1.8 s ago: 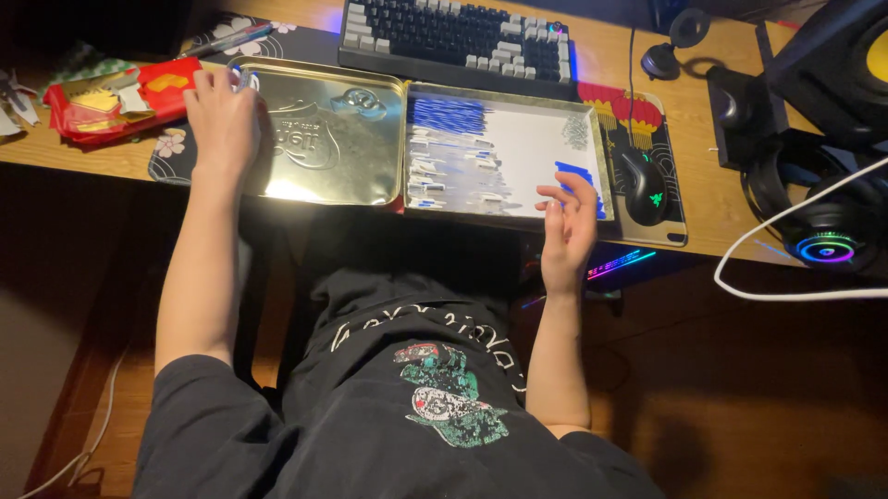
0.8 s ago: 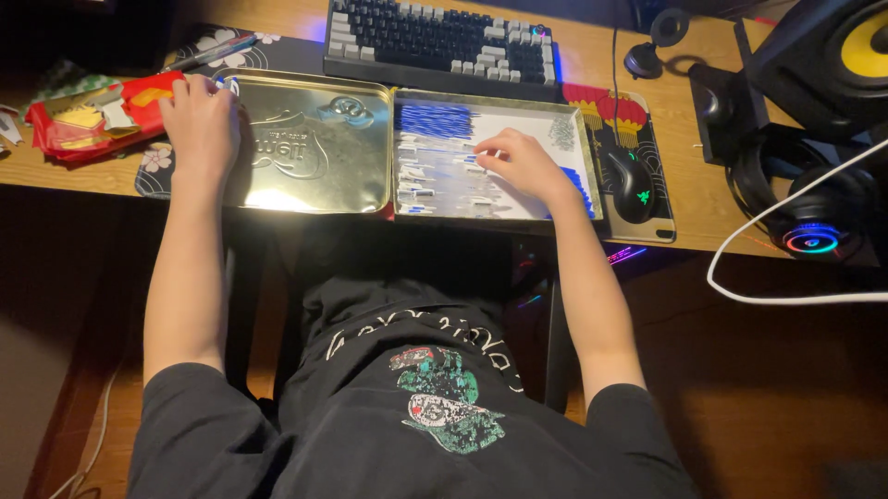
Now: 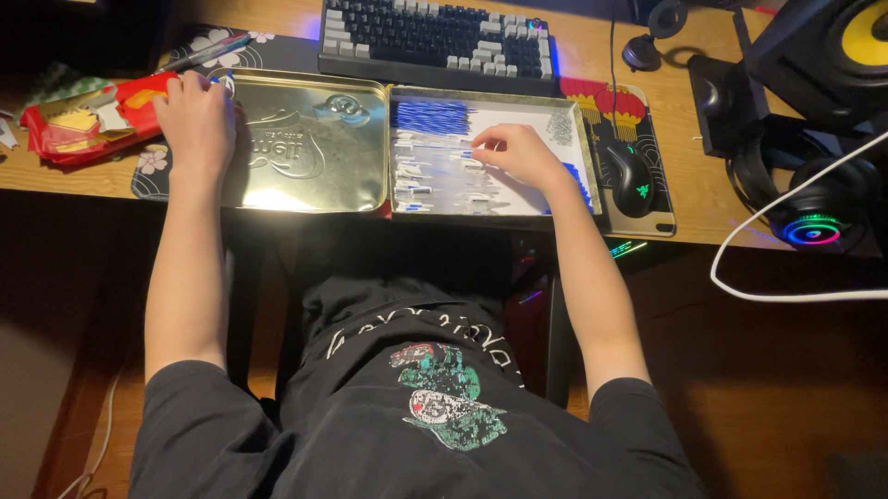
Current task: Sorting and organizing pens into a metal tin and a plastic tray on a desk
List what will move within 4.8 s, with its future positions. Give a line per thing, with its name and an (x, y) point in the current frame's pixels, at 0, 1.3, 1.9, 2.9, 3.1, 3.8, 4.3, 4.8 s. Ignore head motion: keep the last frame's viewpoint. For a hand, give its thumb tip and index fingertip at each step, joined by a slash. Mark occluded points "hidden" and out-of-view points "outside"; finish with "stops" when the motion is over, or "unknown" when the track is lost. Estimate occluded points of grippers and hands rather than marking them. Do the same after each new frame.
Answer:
clear pen with blue grip: (222, 86) (225, 112) stops
clear pen barrel with white clip: hidden (395, 151) (401, 174) (408, 180) (411, 185) (420, 190) (410, 183) (400, 179)
left hand: (224, 106)/(216, 103) (385, 160)/(394, 142) (401, 184)/(405, 169) (407, 188)/(409, 175) (412, 195)/(416, 180) (418, 199)/(428, 186) (409, 193)/(418, 178) (403, 189)/(410, 174)
right hand: (474, 154)/(471, 151) (488, 101)/(479, 96) (558, 122)/(556, 121) (555, 99)/(559, 97) (506, 135)/(504, 131) (448, 180)/(443, 174) (464, 117)/(459, 118) (451, 118)/(451, 116)

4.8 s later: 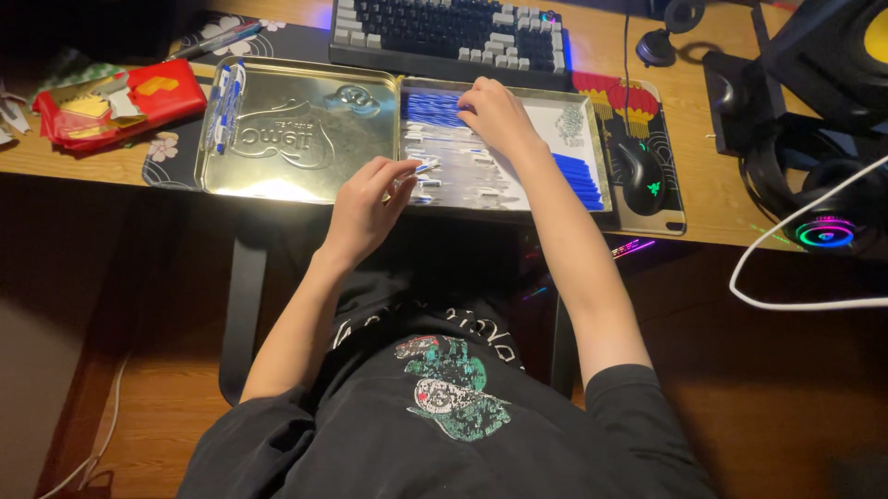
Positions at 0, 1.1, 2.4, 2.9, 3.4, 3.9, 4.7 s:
clear pen barrel with white clip: (408, 172) (426, 189) (417, 181) (420, 182) (423, 189) (446, 215) (444, 231)
blue pen grip section: hidden hidden hidden hidden (590, 156) (514, 214) (485, 226)
left hand: (410, 182)/(418, 167) (428, 197)/(433, 181) (423, 191)/(429, 175) (424, 191)/(430, 176) (428, 197)/(433, 179) (462, 222)/(474, 203) (472, 232)/(474, 222)
right hand: (460, 111)/(460, 108) (475, 160)/(483, 146) (555, 188)/(560, 181) (571, 181)/(574, 187) (588, 148)/(583, 155) (535, 210)/(533, 203) (494, 222)/(494, 218)

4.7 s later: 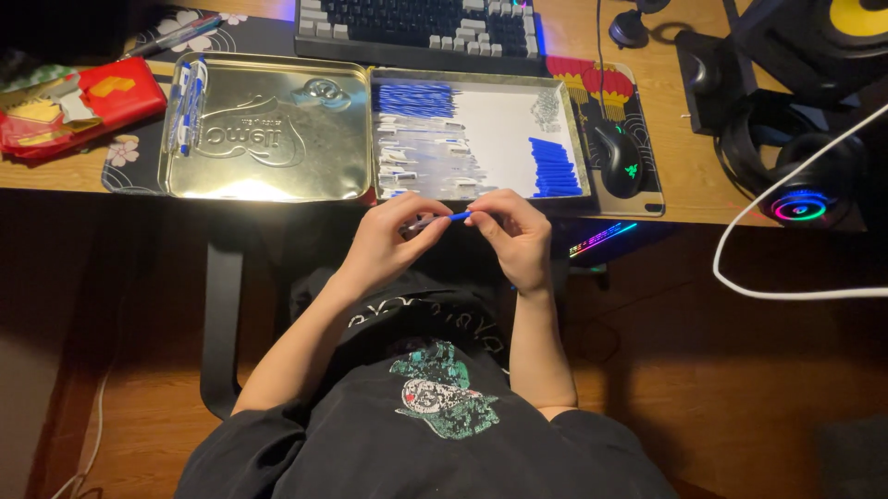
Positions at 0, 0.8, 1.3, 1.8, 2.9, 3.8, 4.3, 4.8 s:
clear pen barrel with white clip: (420, 223) (423, 226) (440, 220) (449, 227) (449, 227) (360, 175) (257, 135) (247, 121)
blue pen grip section: (462, 216) (454, 220) (479, 219) (471, 226) (469, 228) hidden hidden (211, 144)
left hand: (449, 223)/(450, 213) (449, 228)/(453, 214) (444, 222)/(448, 215) (448, 227)/(450, 223) (453, 227)/(453, 224) (388, 177)/(386, 170) (264, 142)/(263, 131) (236, 147)/(237, 144)
right hand: (471, 212)/(471, 208) (453, 219)/(458, 217) (499, 223)/(504, 166) (454, 257)/(471, 166) (450, 248)/(459, 171) (493, 228)/(506, 157) (489, 229)/(501, 161) (485, 221)/(499, 161)

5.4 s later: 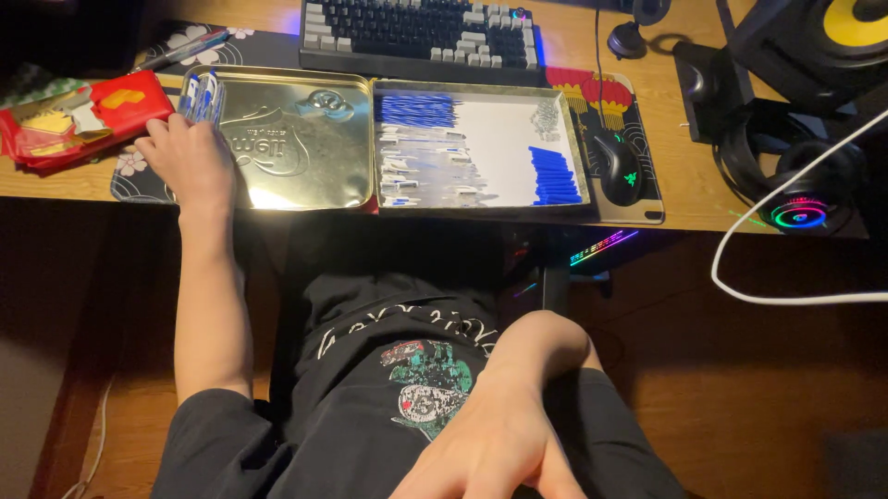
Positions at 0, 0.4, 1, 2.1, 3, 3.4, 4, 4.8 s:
clear pen barrel with white clip: hidden hidden hidden (344, 170) (348, 155) (394, 187) (406, 192) (401, 189)
left hand: (207, 134)/(206, 135) (225, 128)/(213, 121) (383, 177)/(391, 167) (359, 167)/(378, 167) (352, 161)/(362, 138) (406, 196)/(406, 177) (411, 198)/(415, 185) (412, 194)/(414, 177)
right hand: (554, 448)/(451, 445) (540, 456)/(440, 485) (475, 197)/(471, 174) (522, 108)/(517, 110) (549, 114)/(549, 122) (478, 145)/(476, 137) (434, 186)/(429, 182) (450, 145)/(442, 146)

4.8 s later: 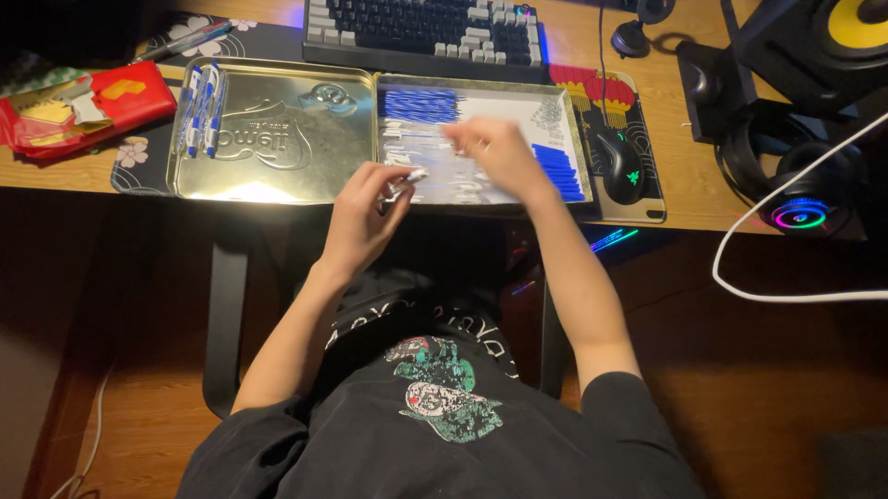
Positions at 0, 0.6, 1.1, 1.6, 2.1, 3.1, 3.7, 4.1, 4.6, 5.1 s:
clear pen barrel with white clip: (402, 183) (395, 177) (393, 178) (376, 173) (377, 179) (383, 184) (379, 179) (376, 183) (383, 187) (398, 196)
thin blue ink refill: hidden hidden hidden hidden (466, 110) (446, 149) hidden hidden hidden hidden
blue pen grip section: hidden hidden hidden hidden hidden hidden hidden hidden (547, 151) (501, 151)
left hand: (414, 189)/(416, 171) (402, 184)/(402, 170) (400, 186)/(402, 168) (384, 183)/(387, 161) (398, 179)/(399, 165) (394, 180)/(400, 173) (393, 177)/(393, 150) (394, 176)/(396, 161) (397, 180)/(405, 167) (419, 203)/(424, 184)
right hand: (451, 140)/(444, 141) (469, 100)/(475, 108) (473, 92)/(471, 104) (471, 107)/(471, 101) (431, 151)/(423, 151) (421, 173)/(413, 150) (466, 146)/(450, 129) (538, 120)/(535, 124) (547, 150)/(549, 157) (494, 153)/(493, 141)

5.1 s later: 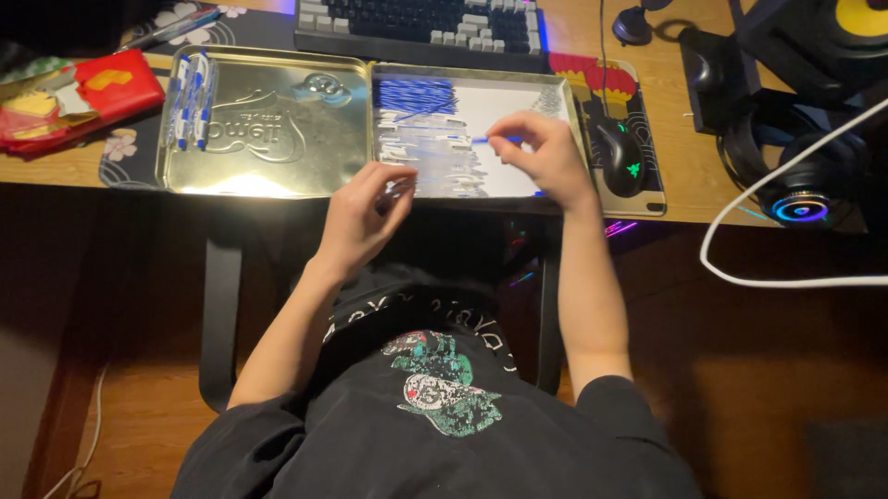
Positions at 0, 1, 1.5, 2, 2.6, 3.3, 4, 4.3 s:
clear pen barrel with white clip: (393, 187) (416, 214) (411, 212) (416, 211) (439, 205) (437, 206) (444, 207) (448, 212)
blue pen grip section: (498, 140) (462, 204) (455, 198) (448, 204) (479, 205) hidden hidden (473, 214)
left hand: (414, 194)/(419, 175) (443, 212)/(443, 201) (438, 208)/(439, 200) (441, 215)/(444, 197) (429, 208)/(437, 203) (435, 212)/(442, 198) (441, 212)/(445, 200) (446, 216)/(450, 206)
right hand: (491, 143)/(489, 130) (471, 192)/(460, 196) (469, 192)/(462, 185) (458, 199)/(456, 191) (467, 214)/(501, 124) (466, 218)/(499, 127) (462, 219)/(487, 136) (453, 222)/(477, 144)

